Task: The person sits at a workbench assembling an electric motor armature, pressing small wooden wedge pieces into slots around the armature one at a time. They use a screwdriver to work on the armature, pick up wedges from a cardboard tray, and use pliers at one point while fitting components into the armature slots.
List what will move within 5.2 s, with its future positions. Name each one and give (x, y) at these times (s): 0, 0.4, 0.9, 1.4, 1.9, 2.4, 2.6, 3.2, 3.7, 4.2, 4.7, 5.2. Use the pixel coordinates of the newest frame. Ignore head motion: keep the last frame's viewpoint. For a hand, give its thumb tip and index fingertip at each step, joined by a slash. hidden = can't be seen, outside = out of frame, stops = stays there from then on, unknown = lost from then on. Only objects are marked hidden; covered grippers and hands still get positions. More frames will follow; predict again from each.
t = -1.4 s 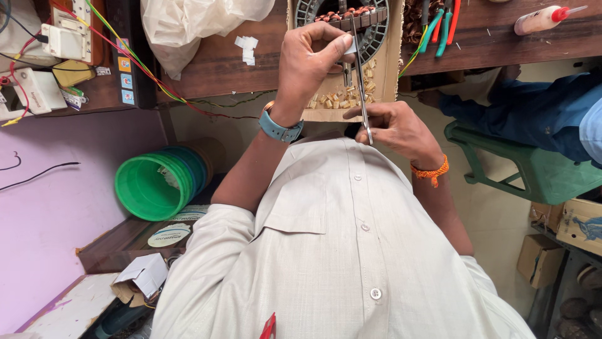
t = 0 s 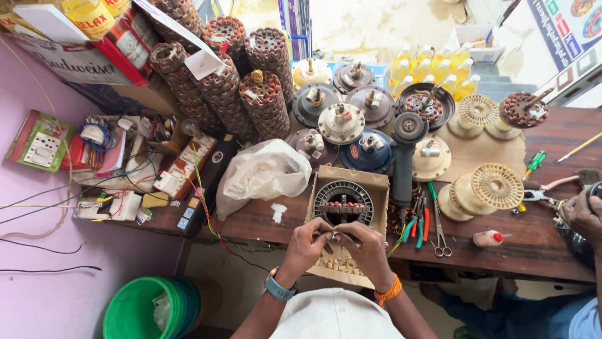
small white insulation paper piece: (336, 235) (333, 239) (325, 242) (335, 239) (345, 236) (356, 237) (351, 240) (346, 240) (344, 236) (342, 249) (344, 261) (362, 224)
left hand: (330, 234)/(332, 232) (331, 237)/(332, 237) (323, 241)/(324, 240) (329, 239)/(330, 233) (348, 238)/(345, 236) (352, 239)/(354, 235) (346, 238)/(349, 236) (343, 238)/(342, 235) (339, 235)/(340, 230) (334, 256)/(337, 244) (334, 263)/(335, 251) (346, 223)/(348, 199)
right hand: (338, 237)/(338, 227) (335, 243)/(336, 238) (330, 246)/(328, 239) (338, 238)/(335, 233) (352, 239)/(350, 235) (358, 238)/(359, 233) (352, 240)/(354, 237) (352, 241)/(351, 234) (346, 239)/(349, 233) (348, 248)/(348, 249) (350, 260)/(350, 260) (367, 224)/(368, 222)

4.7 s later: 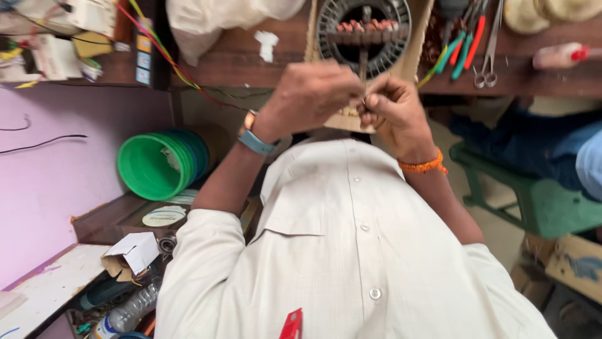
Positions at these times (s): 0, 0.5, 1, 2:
small white insulation paper piece: (365, 98) (393, 39) (391, 25) (391, 10)
copper-wound motor armature with shaft: (365, 34) (372, 28) (373, 16) hidden
left hand: (352, 103)/(355, 88) (367, 40)/outside (372, 26)/outside unknown
right hand: (372, 95)/(372, 95) (400, 38)/(404, 36) (397, 25)/(396, 21) (396, 10)/(401, 5)

